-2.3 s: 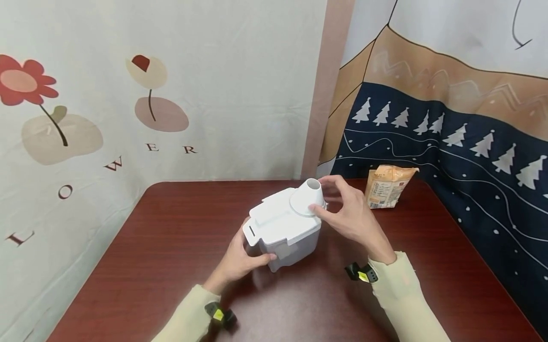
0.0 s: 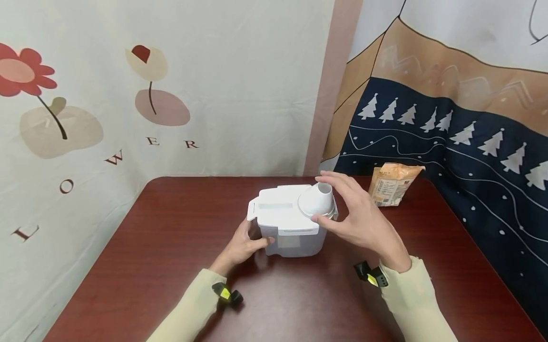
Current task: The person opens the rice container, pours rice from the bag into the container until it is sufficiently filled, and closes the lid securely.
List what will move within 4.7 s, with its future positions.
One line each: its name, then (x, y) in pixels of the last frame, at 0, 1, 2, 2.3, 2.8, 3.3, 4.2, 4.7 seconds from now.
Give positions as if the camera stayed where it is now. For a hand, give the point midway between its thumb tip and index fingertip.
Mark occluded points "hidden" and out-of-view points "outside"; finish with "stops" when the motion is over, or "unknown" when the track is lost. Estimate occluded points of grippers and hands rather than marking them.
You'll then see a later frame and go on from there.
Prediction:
clear plastic container: (295, 242) (286, 242) (283, 242) (282, 243) (282, 243) (273, 244) (277, 242) (282, 245)
right hand: (308, 200) (281, 236) (279, 229) (279, 226) (278, 228) (274, 229) (278, 236) (276, 232)

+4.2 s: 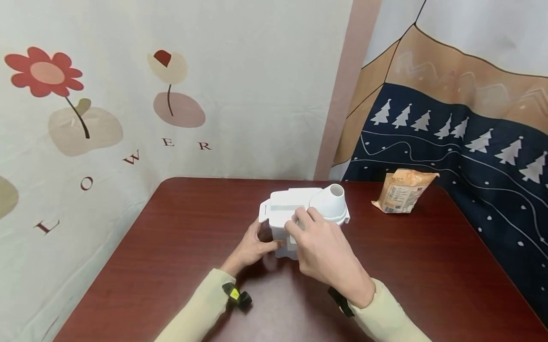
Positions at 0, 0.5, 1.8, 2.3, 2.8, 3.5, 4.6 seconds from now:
clear plastic container: (287, 244) (292, 247) (304, 247) (302, 248) (301, 250) (305, 250) (305, 254)
white lid with spout: (303, 205) (300, 206) (303, 212) (301, 213) stops
left hand: (275, 229) (275, 229) (274, 225) (272, 224) (263, 221) (270, 227) (271, 223)
right hand: (290, 238) (288, 233) (320, 186) (317, 198) (313, 206) (316, 210) (311, 216)

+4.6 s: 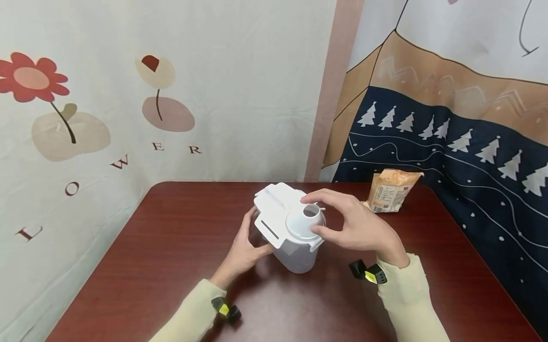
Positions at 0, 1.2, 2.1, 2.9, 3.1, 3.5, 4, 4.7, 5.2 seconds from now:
clear plastic container: (295, 255) (293, 259) (294, 261) (293, 262) (292, 263) (287, 263) (286, 263) (283, 262) (280, 258)
white lid with spout: (288, 216) (288, 217) (291, 215) (290, 213) (290, 213) (289, 210) (290, 208) stops
left hand: (261, 225) (262, 223) (274, 239) stops
right hand: (300, 217) (291, 225) (290, 227) (284, 230) (279, 236) (276, 239) (276, 238) (279, 239) (280, 235)

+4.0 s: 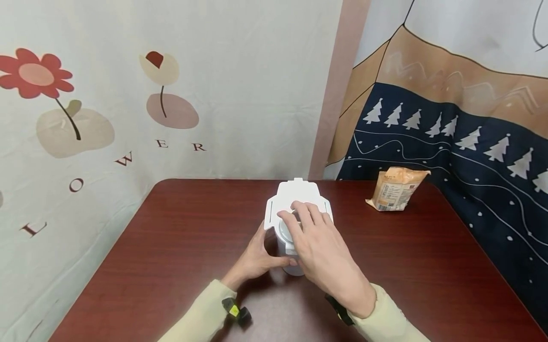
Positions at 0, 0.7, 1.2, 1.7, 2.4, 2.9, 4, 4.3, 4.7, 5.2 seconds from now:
clear plastic container: (290, 261) (287, 260) (284, 257) (281, 252) (285, 256) (291, 264) (295, 266) stops
right hand: (280, 237) (284, 238) (284, 234) (283, 237) (282, 241) (281, 236) (308, 195) (304, 186) (301, 180) (293, 188)

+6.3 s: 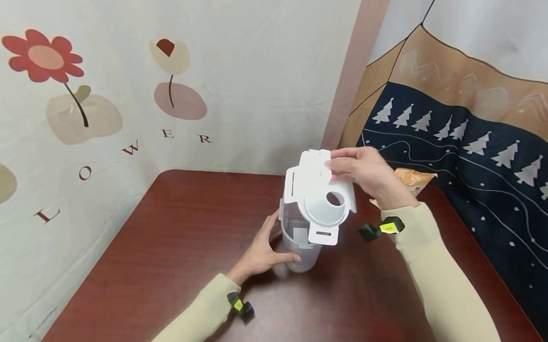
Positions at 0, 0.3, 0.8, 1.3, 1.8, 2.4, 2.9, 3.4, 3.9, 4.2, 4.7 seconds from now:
clear plastic container: (300, 239) (304, 227) (305, 227) (302, 224) stops
white lid with spout: (319, 192) (353, 182) (379, 199) (375, 214) (369, 236) (362, 248) stops
right hand: (320, 161) (355, 149) (378, 169) (371, 186) (363, 208) (355, 220) (352, 224) (361, 211) (399, 184) (429, 170) (421, 174)

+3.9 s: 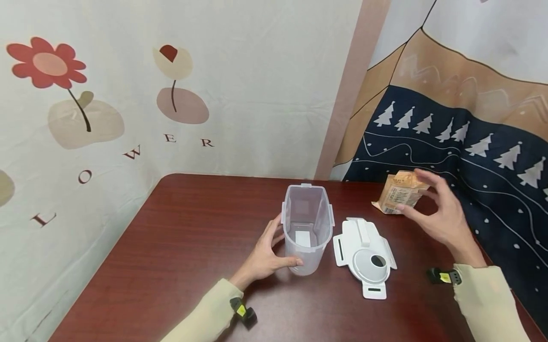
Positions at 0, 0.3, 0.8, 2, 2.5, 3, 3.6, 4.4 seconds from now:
orange rice bag: (402, 192) (402, 192) (402, 192) (406, 192) (403, 193) (403, 194) (412, 197) (420, 198)
left hand: (287, 236) (287, 237) (286, 237) (287, 238) (287, 238) (287, 239) (286, 238) (276, 229)
right hand: (402, 188) (432, 174) (424, 177) (392, 200) (388, 200) (389, 201) (394, 203) (401, 202)

